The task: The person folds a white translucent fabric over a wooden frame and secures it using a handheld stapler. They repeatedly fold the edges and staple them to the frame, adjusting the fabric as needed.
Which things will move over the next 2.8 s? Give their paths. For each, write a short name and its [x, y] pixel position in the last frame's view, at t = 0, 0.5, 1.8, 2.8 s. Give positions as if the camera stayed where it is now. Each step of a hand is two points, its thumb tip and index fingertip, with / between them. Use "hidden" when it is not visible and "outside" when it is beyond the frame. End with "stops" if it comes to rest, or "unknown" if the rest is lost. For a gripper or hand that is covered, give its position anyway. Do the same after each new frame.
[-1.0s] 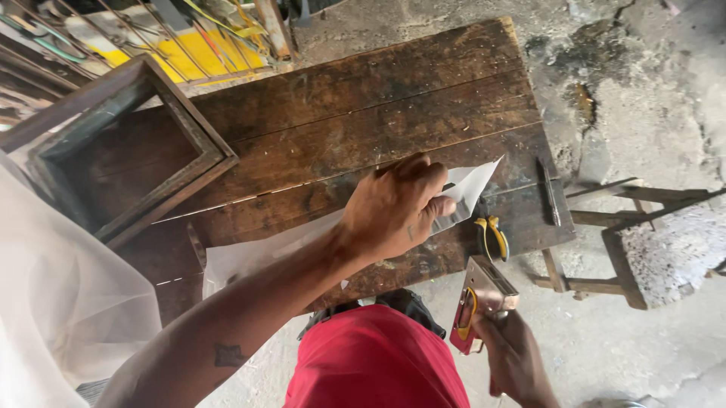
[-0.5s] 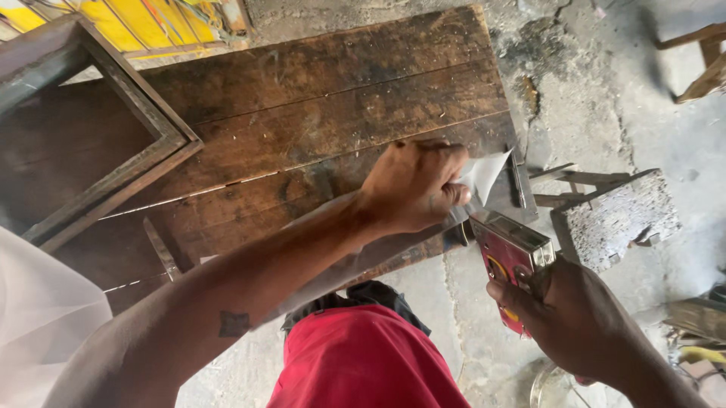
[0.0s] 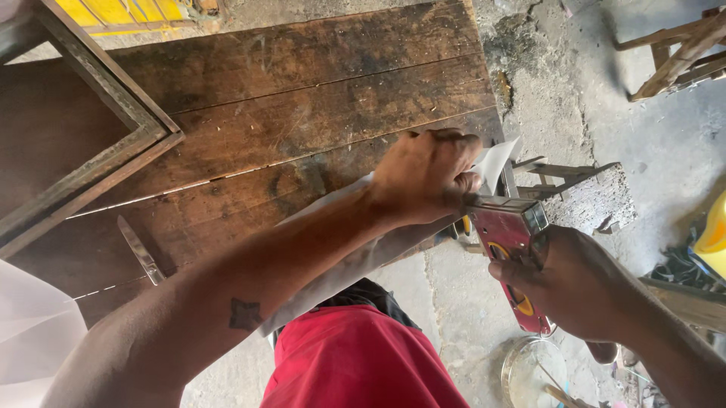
red handheld staple gun: [510, 252] [511, 246] [386, 227] [404, 257]
wooden frame wrapped in white translucent fabric: [374, 252] [371, 250] [341, 208] [388, 133]
left hand: [469, 184]/[454, 169] [475, 182]/[458, 162] [399, 217]/[408, 118] [270, 242]/[214, 156]
right hand: [491, 268]/[530, 292] [507, 260]/[529, 285] [374, 248]/[391, 223] [442, 182]/[451, 114]

